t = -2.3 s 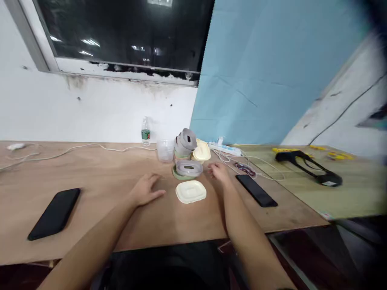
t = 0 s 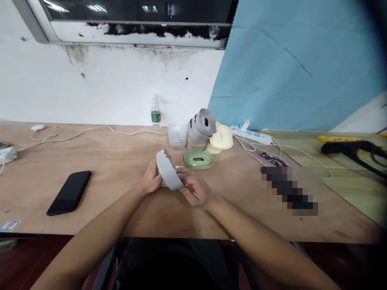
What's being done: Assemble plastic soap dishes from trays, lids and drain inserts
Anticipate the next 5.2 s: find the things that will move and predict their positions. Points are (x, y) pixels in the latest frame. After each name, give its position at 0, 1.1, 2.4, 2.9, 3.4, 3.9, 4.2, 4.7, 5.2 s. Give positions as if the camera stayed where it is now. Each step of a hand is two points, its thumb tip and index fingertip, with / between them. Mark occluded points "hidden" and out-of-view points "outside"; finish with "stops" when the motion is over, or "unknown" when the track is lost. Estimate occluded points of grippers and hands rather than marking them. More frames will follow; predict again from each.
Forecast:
clear plastic lid: hidden hidden hidden (180, 131) (170, 139) (172, 165) (171, 169) (172, 171) (167, 170)
right hand: (181, 187)/(177, 186) (184, 170)/(192, 183) (182, 172)/(193, 181) (183, 173)/(193, 181) (186, 167)/(192, 174) (189, 160)/(191, 165) (186, 162)/(190, 171) (184, 164)/(191, 173) (178, 181)/(186, 183)

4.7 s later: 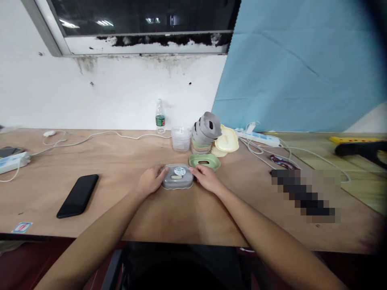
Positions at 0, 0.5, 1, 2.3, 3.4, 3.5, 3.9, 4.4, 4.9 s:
grey drain insert: (178, 179) (173, 176) (147, 156) (122, 146) stops
clear plastic lid: (178, 175) (173, 173) (147, 153) (122, 143) stops
cream soap dish tray: (227, 139) (227, 139) (227, 139) (226, 140) (173, 165) (173, 168) (176, 179) (182, 182) (176, 177)
green drain insert: (204, 162) (204, 162) (204, 162) (204, 162) (204, 162) (204, 162) (204, 162) (201, 163) (187, 161)
left hand: (167, 170)/(168, 169) (168, 170)/(166, 156) (152, 163)/(156, 155) (161, 165)/(161, 158) (161, 167)/(161, 162) unknown
right hand: (190, 168)/(196, 177) (183, 185)/(191, 187) (186, 179)/(188, 179) (239, 146)/(234, 154) (189, 177)/(189, 173) (186, 183)/(185, 177) (189, 180)/(189, 176) (199, 169)/(199, 166) (193, 174)/(193, 173)

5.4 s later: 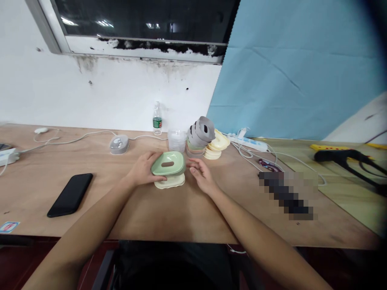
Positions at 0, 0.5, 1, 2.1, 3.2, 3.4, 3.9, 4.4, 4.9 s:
green drain insert: (168, 164) (172, 173) (172, 174) (173, 173) (173, 175) (173, 175) (171, 175) (171, 174) (118, 134)
clear plastic lid: hidden hidden hidden (176, 130) (179, 174) (174, 169) (171, 172) (171, 171) (118, 131)
left hand: (166, 180)/(163, 153) (170, 192)/(169, 163) (170, 187)/(168, 162) (173, 141)/(169, 136) (170, 172)/(169, 162) (165, 163)/(165, 160) (162, 165)/(162, 166) (165, 188)/(168, 163) (123, 146)/(108, 130)
right hand: (189, 169)/(188, 161) (184, 172)/(180, 164) (183, 172)/(181, 164) (184, 175)/(181, 165) (191, 163)/(188, 163) (191, 166)/(189, 159) (182, 175)/(182, 166) (183, 174)/(182, 165) (183, 176)/(181, 173)

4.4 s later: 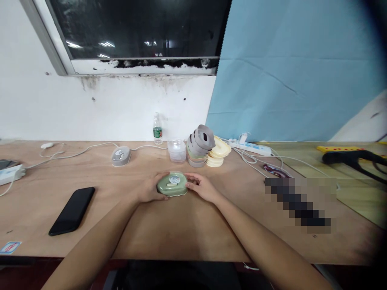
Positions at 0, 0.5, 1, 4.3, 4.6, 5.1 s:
green drain insert: (172, 185) (119, 147) (119, 147) (118, 152) stops
clear plastic lid: (172, 182) (119, 144) (119, 145) (118, 149) stops
cream soap dish tray: (221, 148) (221, 148) (221, 148) (168, 169) (168, 169) (165, 180)
left hand: (167, 200)/(169, 173) (124, 158)/(109, 143) (128, 153)/(103, 146) unknown
right hand: (185, 184)/(183, 174) (185, 186)/(183, 182) (186, 186)/(183, 183) (184, 181)/(181, 178) (185, 181)/(182, 177) (185, 178)/(184, 171)

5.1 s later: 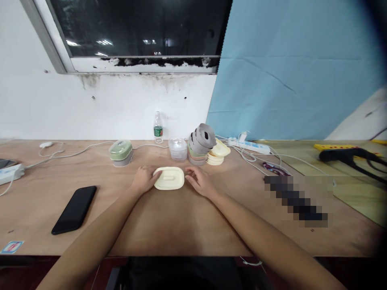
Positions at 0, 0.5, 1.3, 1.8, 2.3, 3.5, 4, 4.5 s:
grey drain insert: (206, 135) (206, 135) (206, 136) (208, 136) (204, 141) (168, 175) (169, 180) (169, 180)
left hand: (160, 172)/(161, 169) (161, 175)/(160, 170) (159, 176)/(159, 172) (159, 176)/(159, 172) (159, 176)/(157, 167) (160, 176)/(150, 182) (160, 177)/(152, 185) (160, 175)/(154, 184)
right hand: (187, 177)/(186, 170) (181, 156)/(183, 146) (206, 153)/(213, 143) (207, 151)/(209, 148) (196, 155)/(207, 153) (180, 169)/(188, 181) (178, 174)/(187, 182) (179, 154)/(181, 145)

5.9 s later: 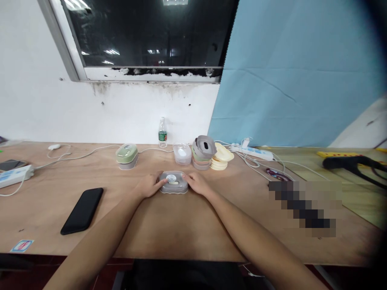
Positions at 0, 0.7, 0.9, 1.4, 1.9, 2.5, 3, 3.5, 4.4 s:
grey drain insert: (174, 184) (166, 175) (167, 175) (153, 164) (146, 161) stops
clear plastic lid: (174, 180) (166, 172) (166, 171) (153, 161) (146, 158) stops
cream soap dish tray: (224, 153) (224, 153) (224, 153) (224, 153) (224, 153) (224, 151) (236, 142) (214, 151) (174, 170)
left hand: (166, 180)/(165, 172) (158, 169)/(156, 160) (171, 185)/(170, 170) (150, 172)/(153, 162) (148, 170)/(142, 158) (151, 170)/(143, 158) (157, 173)/(151, 160) (158, 175)/(152, 161) (160, 175)/(162, 167)
right hand: (182, 174)/(190, 185) (177, 186)/(188, 191) (178, 183)/(185, 188) (182, 177)/(183, 179) (215, 161)/(214, 162) (222, 160)/(225, 156) (226, 159)/(234, 151) unknown

